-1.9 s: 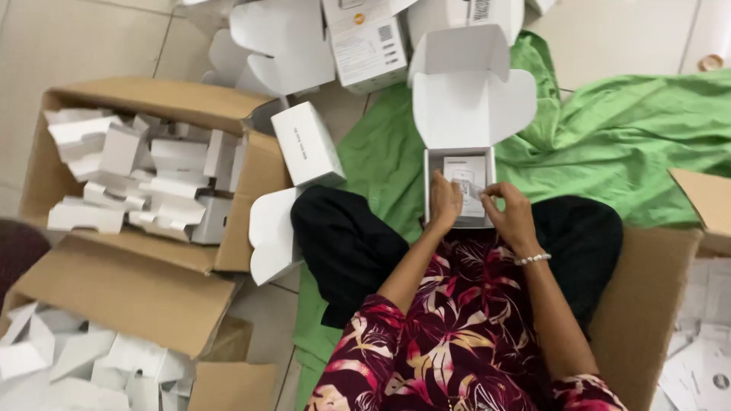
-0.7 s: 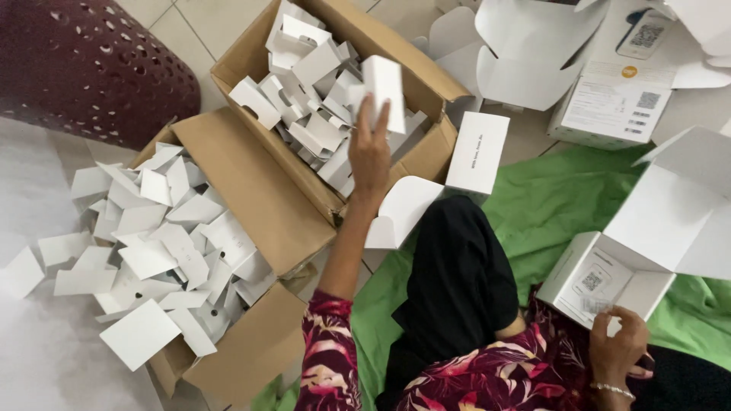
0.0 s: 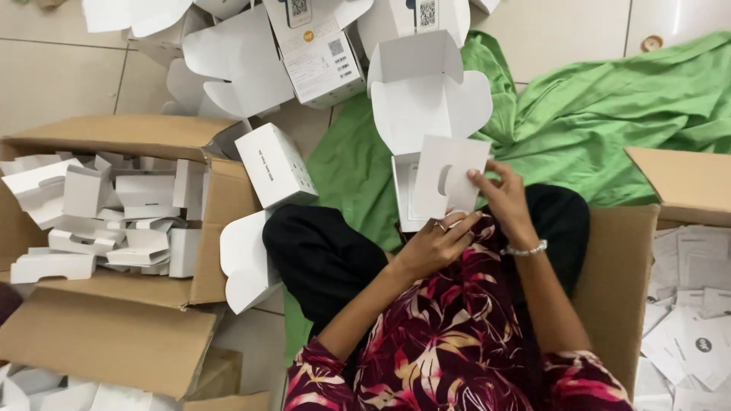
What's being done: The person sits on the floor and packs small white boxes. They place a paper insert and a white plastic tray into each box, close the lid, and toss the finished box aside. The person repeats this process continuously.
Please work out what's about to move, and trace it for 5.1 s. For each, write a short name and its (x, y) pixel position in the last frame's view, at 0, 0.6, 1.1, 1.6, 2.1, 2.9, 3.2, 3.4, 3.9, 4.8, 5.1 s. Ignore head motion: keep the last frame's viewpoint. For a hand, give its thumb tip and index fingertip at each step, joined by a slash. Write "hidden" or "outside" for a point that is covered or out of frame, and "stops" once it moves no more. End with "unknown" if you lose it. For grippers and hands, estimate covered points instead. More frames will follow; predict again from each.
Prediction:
white product box with hinged lid: (431, 154) (442, 156) (450, 154) (444, 133) stops
white slotted cardboard tray: (448, 177) (444, 197) (445, 187) (445, 159) (445, 159) (445, 159) (445, 159) (445, 159) (445, 159) hidden hidden
white folded cardboard cover insert: outside outside outside outside outside (214, 258) (415, 236) (439, 276) (451, 196) (465, 174) (457, 167)
left hand: (457, 245)/(464, 233) (455, 223)/(445, 218) (445, 219)/(442, 216) (303, 219)/(289, 206) outside (191, 251)/(189, 235) (411, 184)/(422, 168) (466, 215)/(480, 204) (419, 198)/(424, 158) (429, 184)/(412, 114) (419, 183)/(402, 112)
right hand: (472, 174)/(474, 165) (442, 178)/(434, 163) (451, 192)/(447, 187) (355, 201)/(347, 196) (270, 307)/(264, 304) (374, 196)/(368, 177) (453, 216)/(420, 200) (490, 267)/(421, 237) (490, 213)/(474, 147) (500, 190)/(495, 134) (489, 179)/(475, 121)

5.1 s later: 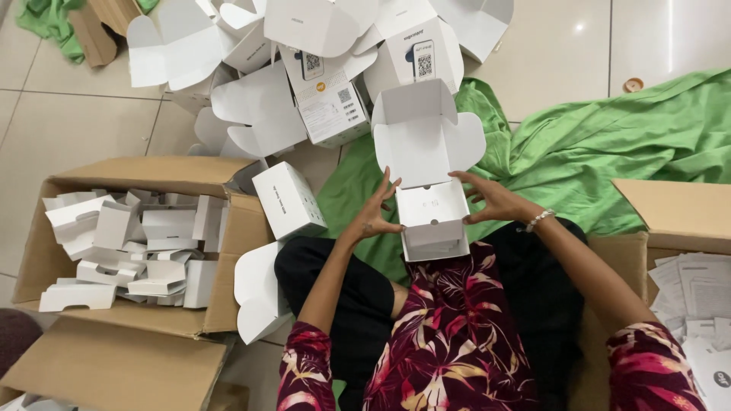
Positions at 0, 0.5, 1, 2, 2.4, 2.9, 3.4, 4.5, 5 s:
white product box with hinged lid: (427, 177) (427, 180) (419, 186) (423, 183) (432, 218) (431, 223) (434, 242) (481, 196) hidden
white folded cardboard cover insert: (433, 215) (429, 214) (424, 217) (431, 220) (439, 246) hidden hidden hidden hidden
left hand: (402, 229)/(384, 165) (404, 235)/(401, 184) (407, 231)/(402, 195) (389, 169)/(380, 156) (413, 224)/(409, 213) (403, 235)/(403, 215) (424, 244)/(411, 219) (429, 212)/(443, 207) (553, 238)/(527, 204)
right hand: (466, 225)/(449, 173) (459, 224)/(445, 173) (446, 226)/(441, 197) (467, 157)/(473, 155) (461, 215)/(468, 210) (473, 232)/(478, 209) (451, 235)/(468, 219) (517, 199)/(527, 199) outside

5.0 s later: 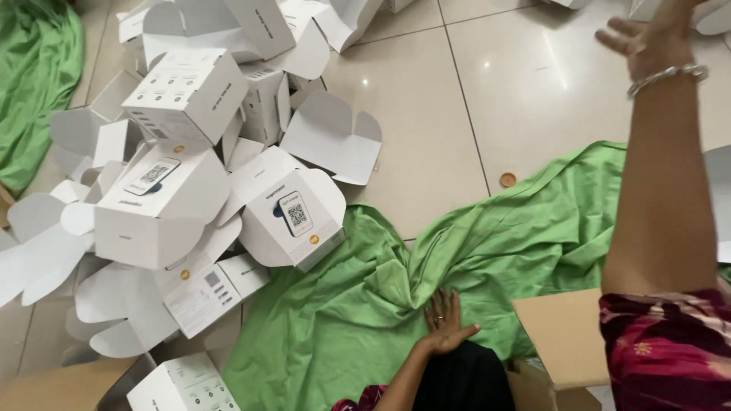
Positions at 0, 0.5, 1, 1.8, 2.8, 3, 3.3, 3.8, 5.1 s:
white product box with hinged lid: (183, 388) (183, 388) (183, 388) (182, 392) outside (353, 409) (341, 390) (339, 381) (342, 325)
left hand: (480, 329)/(451, 290) (486, 320)/(456, 282) (438, 299)/(435, 281) outside outside outside (310, 409)/(298, 405) (272, 387)/(231, 400) (307, 358)/(270, 345)
right hand: outside (471, 161)/(470, 165) (422, 220)/(420, 215) outside/(212, 390) (345, 370)/(319, 366) (395, 351)/(374, 348) (358, 398)/(363, 371) outside/(348, 372) (383, 356)/(413, 322)

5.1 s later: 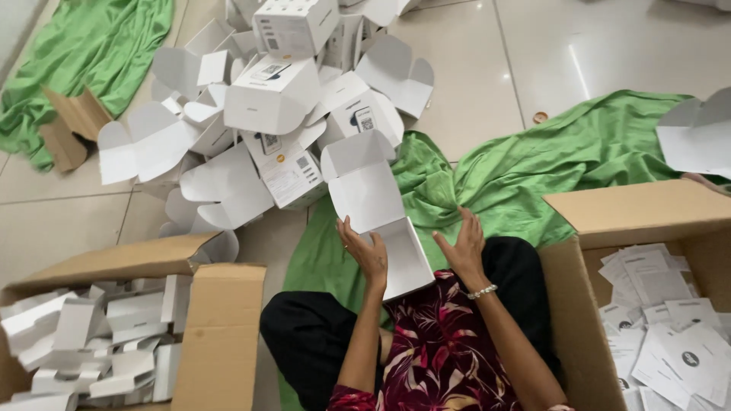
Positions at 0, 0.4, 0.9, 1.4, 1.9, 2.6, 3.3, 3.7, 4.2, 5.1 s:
printed paper leaflets with round logo: (685, 358) (685, 358) (685, 358) (685, 358) (685, 358) (685, 358) (684, 350) (667, 333) (669, 343) (617, 265)
left hand: (372, 232)/(345, 216) (469, 211)/(453, 186) (600, 270)/(608, 265) (603, 294)/(603, 283) (612, 282)/(608, 274) (614, 281)/(626, 259) (606, 284)/(611, 282) (637, 294)/(603, 290) (600, 283)/(589, 282) (613, 257)/(608, 249)
right hand: (435, 235)/(462, 208) (579, 220)/(625, 200) (624, 307)/(645, 292) (616, 281)/(637, 270) (637, 272)/(642, 274) (604, 312)/(602, 307) (646, 350)/(730, 362) (681, 344)/(702, 345) (594, 319)/(595, 313) (650, 268)/(654, 261)

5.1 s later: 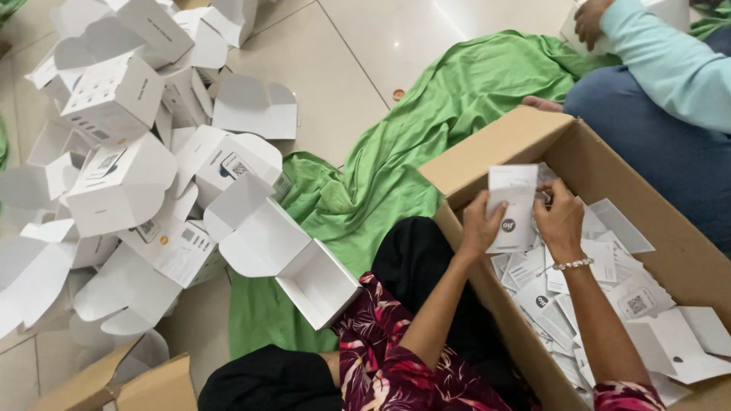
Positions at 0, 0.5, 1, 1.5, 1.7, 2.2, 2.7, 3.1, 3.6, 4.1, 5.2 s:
white product box with hinged lid: (299, 265) (299, 265) (317, 249) (281, 284) (286, 279) (297, 271) (285, 272) (289, 259) (289, 259) (302, 261) (313, 257)
printed paper leaflets with round logo: (511, 209) (361, 247) (344, 267) (316, 294) (315, 292) (318, 290) (322, 310) hidden hidden hidden hidden
white slotted cardboard tray: hidden outside outside outside outside outside (288, 266) (339, 262) (330, 277) stops
left hand: (504, 203)/(498, 197) (354, 246)/(351, 239) (343, 258)/(317, 261) outside outside outside (224, 333)/(209, 321) (310, 300)/(293, 279) (306, 285)/(302, 282) (303, 284)/(301, 282) (331, 296)/(313, 281)
right hand: (539, 199)/(541, 191) (372, 239)/(375, 235) (356, 263)/(362, 253) (326, 294)/(335, 278) (331, 295)/(334, 283) (340, 290)/(335, 285) (334, 283)/(329, 271) (365, 237)/(355, 233) (353, 250)/(350, 237) (329, 266)/(310, 247) (332, 256)/(322, 250)

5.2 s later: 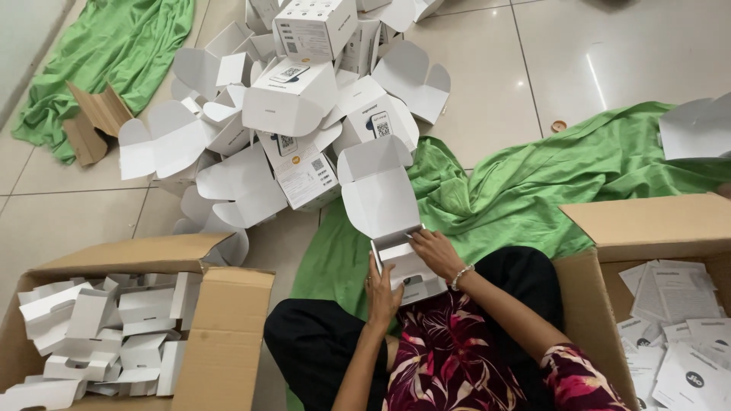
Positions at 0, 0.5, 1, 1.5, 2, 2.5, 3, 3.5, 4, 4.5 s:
white slotted cardboard tray: (409, 268) (405, 265) (401, 270) (392, 283) (392, 283) (392, 283) (392, 283) hidden hidden hidden
white folded cardboard cover insert: outside outside outside outside outside outside (299, 295) (372, 300) (409, 250) (407, 254)
left hand: (402, 284)/(391, 262) (398, 287)/(389, 270) (387, 277)/(373, 253) (219, 383)/(182, 380) outside outside (261, 321)/(253, 325) (355, 275)/(337, 276) (374, 285)/(360, 236) (379, 277)/(369, 234)
right hand: (420, 249)/(412, 239) (416, 263)/(407, 256) (411, 272)/(404, 266) (256, 361)/(242, 360) (240, 402)/(229, 405) (242, 409)/(229, 409) (348, 244)/(345, 225) (395, 274)/(347, 239) (433, 257)/(419, 212) (431, 265)/(418, 220)

